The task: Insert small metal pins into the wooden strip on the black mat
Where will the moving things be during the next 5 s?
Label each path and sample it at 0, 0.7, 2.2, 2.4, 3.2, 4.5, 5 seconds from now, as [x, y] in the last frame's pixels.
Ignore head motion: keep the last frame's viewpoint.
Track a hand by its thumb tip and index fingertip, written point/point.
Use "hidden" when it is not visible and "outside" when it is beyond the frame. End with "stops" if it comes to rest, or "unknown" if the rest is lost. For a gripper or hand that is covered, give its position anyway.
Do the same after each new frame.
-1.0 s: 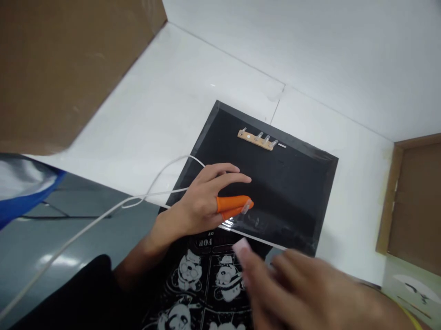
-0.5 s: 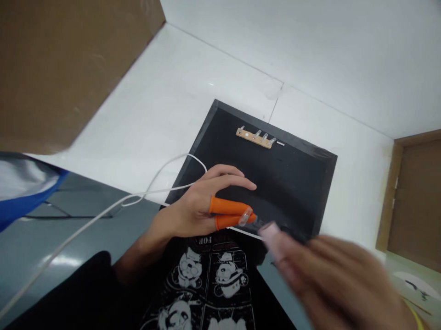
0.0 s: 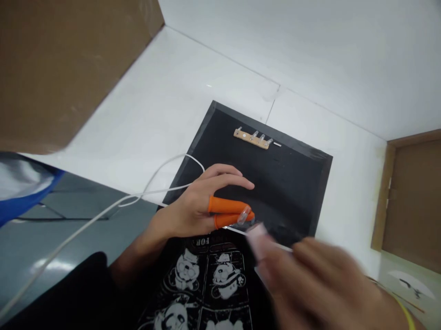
pink pen-shaped tool: [260, 242] [237, 238] [243, 239] [253, 229] [235, 241] [228, 273] [246, 267]
small metal pin with clear tip: [243, 215] [241, 207] [241, 211] [242, 210] [242, 206] [242, 219] [235, 230]
left hand: [245, 212]/[248, 211] [242, 203]/[243, 204] [244, 209]/[250, 198] [246, 208]/[251, 197] [243, 203]/[243, 203] [244, 214]/[244, 214] [236, 226]/[236, 226]
right hand: [273, 273]/[271, 257] [254, 254]/[253, 266] [254, 259]/[249, 267] [255, 257]/[256, 273] [256, 252]/[252, 262] [256, 287]/[242, 278] [255, 299]/[240, 309]

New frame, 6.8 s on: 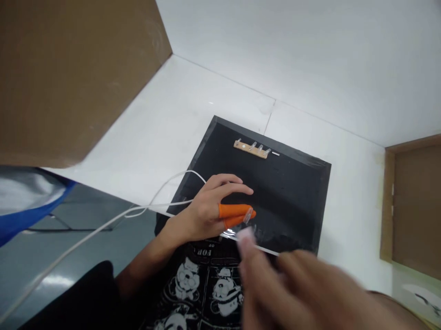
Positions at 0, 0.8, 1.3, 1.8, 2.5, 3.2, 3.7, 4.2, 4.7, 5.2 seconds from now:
pink pen-shaped tool: hidden hidden [321, 277] [281, 235] [278, 234] [277, 233] [277, 233] [278, 233] [287, 231] [277, 188]
small metal pin with clear tip: [248, 215] [254, 218] [256, 195] [243, 146] stops
left hand: [251, 212]/[249, 213] [257, 217]/[263, 201] [260, 195]/[264, 195] [248, 150]/[249, 144] [249, 148]/[246, 146] [251, 148]/[247, 146] [252, 149]/[249, 143] [249, 161]/[248, 139] [242, 161]/[239, 134] [244, 166]/[240, 127]

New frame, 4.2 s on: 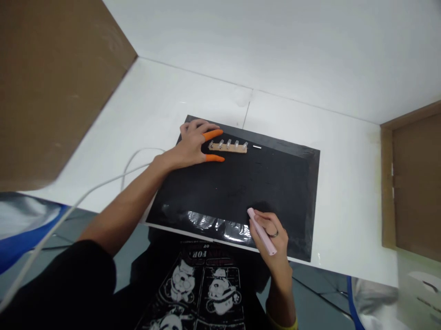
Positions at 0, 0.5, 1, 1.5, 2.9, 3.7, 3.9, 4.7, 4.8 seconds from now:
pink pen-shaped tool: [262, 232] [271, 229] [255, 185] [226, 178] [225, 178] [224, 181] [225, 184] [239, 176] [239, 175]
small metal pin with clear tip: [229, 142] [229, 142] [229, 142] [229, 142] [232, 144] [224, 162] [219, 170] [214, 172] [214, 172]
left hand: [226, 160]/[224, 136] [221, 160]/[215, 132] [224, 165]/[212, 125] [223, 161]/[213, 127] [232, 150]/[230, 149] [224, 162]/[223, 163] [219, 171]/[218, 170] [212, 176]/[217, 171] [212, 175]/[217, 173]
right hand: [253, 226]/[251, 220] [257, 223]/[262, 216] [242, 191]/[244, 188] [217, 181]/[217, 174] [217, 184]/[215, 175] [217, 186]/[216, 184] [217, 187]/[215, 184] [226, 179]/[227, 172] [226, 178]/[227, 172]

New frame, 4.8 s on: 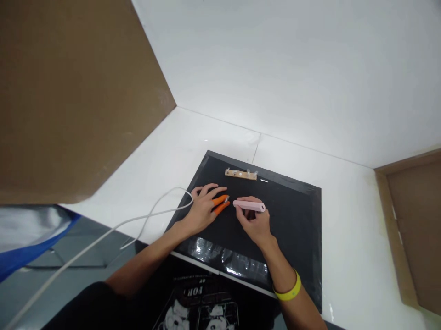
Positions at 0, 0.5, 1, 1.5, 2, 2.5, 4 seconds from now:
pink pen-shaped tool: [249, 205] [249, 204] [248, 203] [262, 196] [287, 193] stops
small metal pin with clear tip: [227, 200] [229, 200] [230, 200] [236, 193] [258, 190] stops
left hand: [224, 202]/[228, 200] [227, 202]/[227, 200] [227, 200]/[229, 199] [233, 195]/[235, 195] [256, 192]/[254, 186] [257, 195]/[254, 192] [259, 196]/[258, 193]
right hand: [238, 207]/[239, 202] [238, 206]/[237, 201] [237, 206]/[238, 200] [249, 196]/[256, 189] [271, 191]/[280, 188] [271, 196]/[281, 193] [272, 195]/[280, 191]

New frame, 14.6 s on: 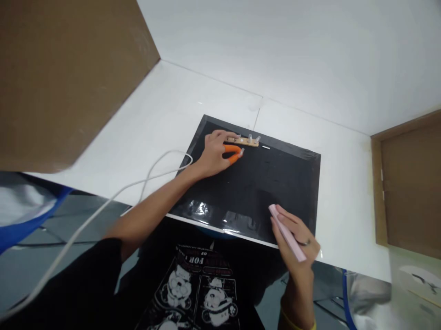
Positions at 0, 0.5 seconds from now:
pink pen-shaped tool: [287, 233] [275, 225]
small metal pin with clear tip: [241, 152] [247, 133]
left hand: [239, 155]/[239, 156] [244, 135]/[243, 138]
right hand: [276, 224]/[279, 217] [263, 220]/[267, 215]

